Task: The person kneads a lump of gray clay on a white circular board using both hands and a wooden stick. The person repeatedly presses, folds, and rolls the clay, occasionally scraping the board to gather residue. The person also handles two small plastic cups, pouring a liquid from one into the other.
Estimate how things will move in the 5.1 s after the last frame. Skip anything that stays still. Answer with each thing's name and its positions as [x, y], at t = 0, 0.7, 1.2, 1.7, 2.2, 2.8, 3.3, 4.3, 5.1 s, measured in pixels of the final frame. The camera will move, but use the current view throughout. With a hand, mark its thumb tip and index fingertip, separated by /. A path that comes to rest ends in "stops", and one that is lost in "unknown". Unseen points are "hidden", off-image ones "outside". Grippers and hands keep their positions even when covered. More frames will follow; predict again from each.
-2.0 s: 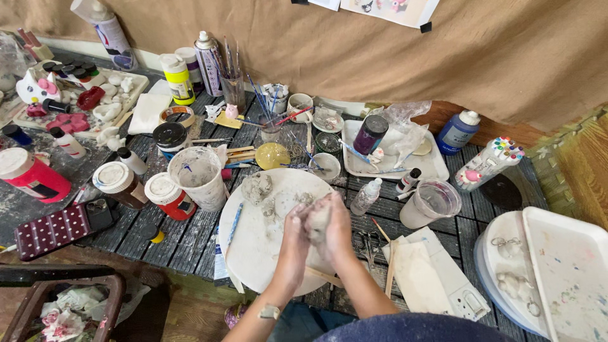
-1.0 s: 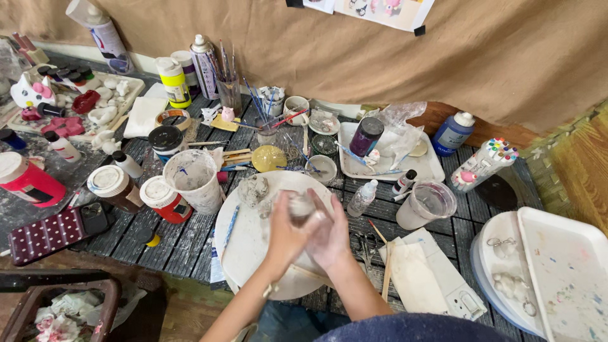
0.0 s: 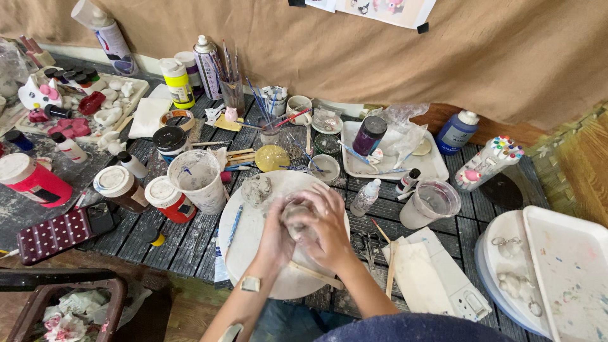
large gray clay lump: [297, 219] [245, 249] [253, 268] [237, 255] [241, 254] [237, 252] [240, 251] [239, 251] [262, 253]
wooden sculpting stick: [315, 275] [309, 266] [339, 215] [329, 202] [295, 191] [300, 233] [291, 193] [290, 203] [291, 220]
left hand: [282, 197]/[302, 199] [256, 239]/[255, 237] [267, 266]/[255, 253] [271, 278]/[262, 257] [291, 286]/[281, 264] [287, 286]/[273, 256] [289, 288]/[272, 258] [291, 289]/[263, 259] [280, 263]/[262, 236]
right hand: [298, 232]/[294, 223] [313, 276]/[315, 263] [342, 215]/[341, 211] [329, 204]/[326, 196] [296, 198]/[283, 193] [299, 238]/[284, 232] [285, 207]/[273, 199] [289, 213]/[276, 199] [291, 225]/[275, 215]

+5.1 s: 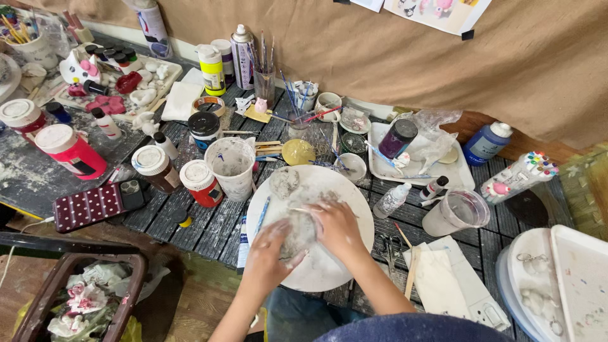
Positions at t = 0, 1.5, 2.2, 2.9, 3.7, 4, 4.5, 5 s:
large gray clay lump: [287, 242] [270, 245] [263, 241] [253, 231] [254, 232] [256, 232] [257, 233] [263, 240]
wooden sculpting stick: [321, 213] [324, 215] [311, 222] [304, 213] [313, 223] [336, 261] [373, 213] [364, 214]
left hand: [304, 254]/[289, 226] [285, 248]/[271, 226] [280, 243]/[261, 229] [271, 233]/[249, 218] [271, 233]/[251, 214] [273, 234]/[253, 214] [274, 236]/[255, 215] [280, 240]/[261, 223]
right hand: [317, 218]/[302, 206] [314, 221]/[307, 218] [301, 233]/[290, 224] [297, 221]/[288, 212] [308, 232]/[298, 222] [336, 271]/[319, 257] [369, 207]/[364, 200] [357, 221]/[351, 205]

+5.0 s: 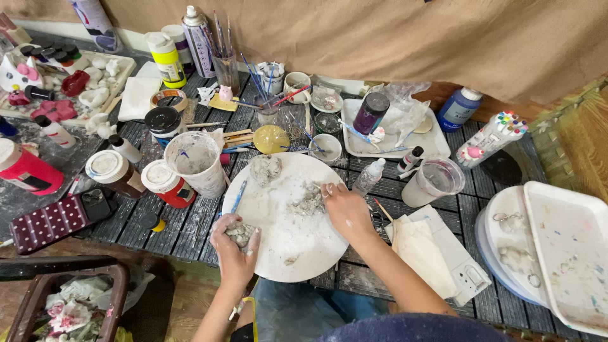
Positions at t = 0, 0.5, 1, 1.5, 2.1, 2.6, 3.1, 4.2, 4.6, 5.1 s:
large gray clay lump: [239, 235] [242, 237] [244, 237] [242, 238] [245, 239] [280, 245] [296, 244] [297, 229] stops
wooden sculpting stick: [342, 196] [338, 224] [338, 218] [333, 181] [320, 227] [323, 222] [326, 223] [329, 234] stops
left hand: [258, 232]/[235, 218] [259, 235]/[235, 221] [262, 238]/[240, 221] [262, 238]/[241, 223] [263, 242]/[242, 222] [315, 274]/[299, 238] [305, 242]/[300, 234] [318, 245]/[293, 193] [324, 240]/[317, 220] [309, 235]/[317, 230]
right hand: [335, 203]/[328, 188] [332, 233]/[320, 216] [334, 220]/[327, 215] [316, 194]/[311, 189] [315, 227]/[307, 216] [323, 219]/[320, 210] [328, 225]/[326, 215] [327, 235]/[322, 226] [329, 233]/[324, 227] [327, 236]/[325, 234]

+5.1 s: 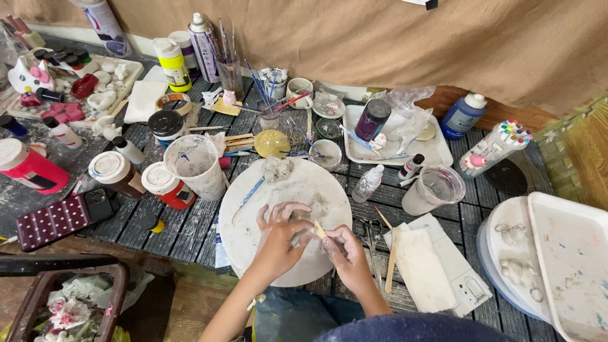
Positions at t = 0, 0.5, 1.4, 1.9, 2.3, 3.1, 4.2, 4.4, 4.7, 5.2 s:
large gray clay lump: [295, 234] [290, 231] [289, 227] [315, 221] [345, 227] [324, 208] [256, 265] [252, 261] [247, 250] [309, 228]
wooden sculpting stick: [326, 239] [324, 244] [321, 182] [331, 186] stops
left hand: [306, 241]/[314, 236] [306, 232]/[308, 228] [300, 234]/[296, 212] [322, 258]/[310, 210] [228, 240]/[235, 218] [260, 254]/[255, 223] [210, 272]/[211, 224] [206, 277]/[209, 227] [208, 277]/[208, 228] [227, 254]/[223, 223]
right hand: [325, 242]/[324, 240] [322, 245]/[322, 243] [326, 188]/[320, 179] [334, 207]/[314, 202] [351, 203]/[346, 210] [310, 215]/[322, 195] [248, 270]/[247, 253] [245, 265]/[244, 251] [237, 249]/[241, 241] [322, 204]/[311, 209]

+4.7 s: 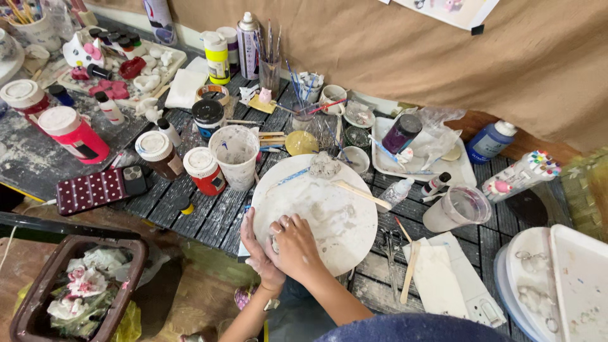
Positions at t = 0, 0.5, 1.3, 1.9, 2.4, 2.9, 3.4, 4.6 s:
large gray clay lump: [279, 242] [342, 230] [345, 253] [290, 229] [270, 223] [293, 223] [296, 225] [293, 233]
wooden sculpting stick: [362, 194] [362, 194] [362, 194] [362, 194] [378, 192] [388, 203] [379, 250] [375, 261]
left hand: [246, 262]/[246, 216] [266, 242]/[262, 213] [359, 272]/[357, 236] [303, 218]/[303, 220] [279, 213]/[278, 215] [307, 217]/[298, 215] [313, 219]/[300, 218] [311, 227]/[299, 226]
right hand: [270, 240]/[274, 233] [357, 208]/[345, 212] [372, 232]/[334, 224] [355, 206]/[355, 193] [376, 197]/[376, 188] [377, 209]/[367, 198] [368, 249]/[359, 229] [365, 264]/[360, 242]

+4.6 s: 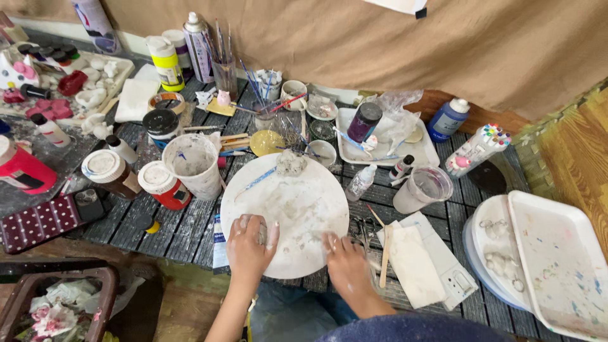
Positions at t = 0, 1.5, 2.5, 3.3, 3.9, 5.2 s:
large gray clay lump: [257, 233] [240, 249] [222, 226] [226, 228] [243, 237] [287, 253]
wooden sculpting stick: [344, 247] [323, 224] [268, 196] [289, 185] [336, 196] [347, 236]
left hand: [275, 224]/[263, 225] [212, 266]/[239, 240] [185, 244]/[219, 216] [199, 240]/[227, 220] [228, 236]/[243, 230] [296, 253]/[291, 239]
right hand: [335, 252]/[328, 231] [314, 236]/[300, 223] [255, 209]/[248, 205] [284, 198]/[271, 193] [322, 210]/[308, 201] [336, 239]/[327, 228]

